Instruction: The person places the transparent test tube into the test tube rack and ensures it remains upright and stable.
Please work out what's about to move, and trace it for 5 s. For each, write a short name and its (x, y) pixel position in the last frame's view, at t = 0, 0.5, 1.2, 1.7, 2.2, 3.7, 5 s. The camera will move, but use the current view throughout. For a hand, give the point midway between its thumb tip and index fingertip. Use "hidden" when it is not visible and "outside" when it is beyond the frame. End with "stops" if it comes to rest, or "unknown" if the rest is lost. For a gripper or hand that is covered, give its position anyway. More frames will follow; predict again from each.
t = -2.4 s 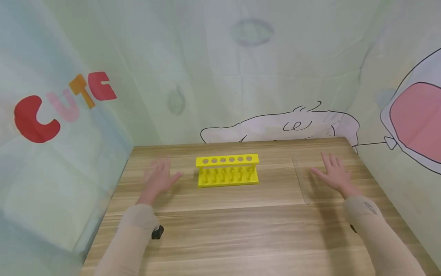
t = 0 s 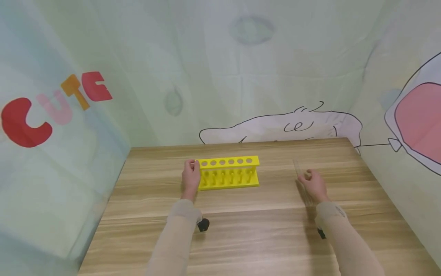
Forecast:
transparent glass test tube: (301, 182) (301, 182) (301, 182) (301, 182) (303, 178) (294, 163) (276, 144)
right hand: (293, 172) (291, 176) (291, 180) (291, 177) (290, 172) (283, 158) (264, 141)

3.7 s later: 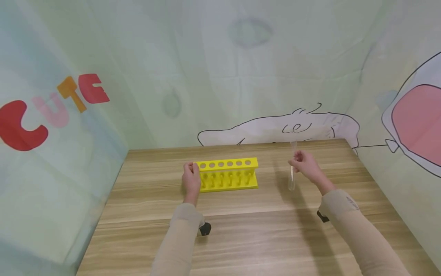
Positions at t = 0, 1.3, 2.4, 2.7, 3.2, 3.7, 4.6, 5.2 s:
transparent glass test tube: (293, 165) (275, 146) (259, 143) (256, 144) (252, 146) (251, 149) (250, 151) (249, 154)
right hand: (282, 159) (263, 143) (247, 143) (245, 144) (242, 147) (241, 149) (240, 153) (240, 155)

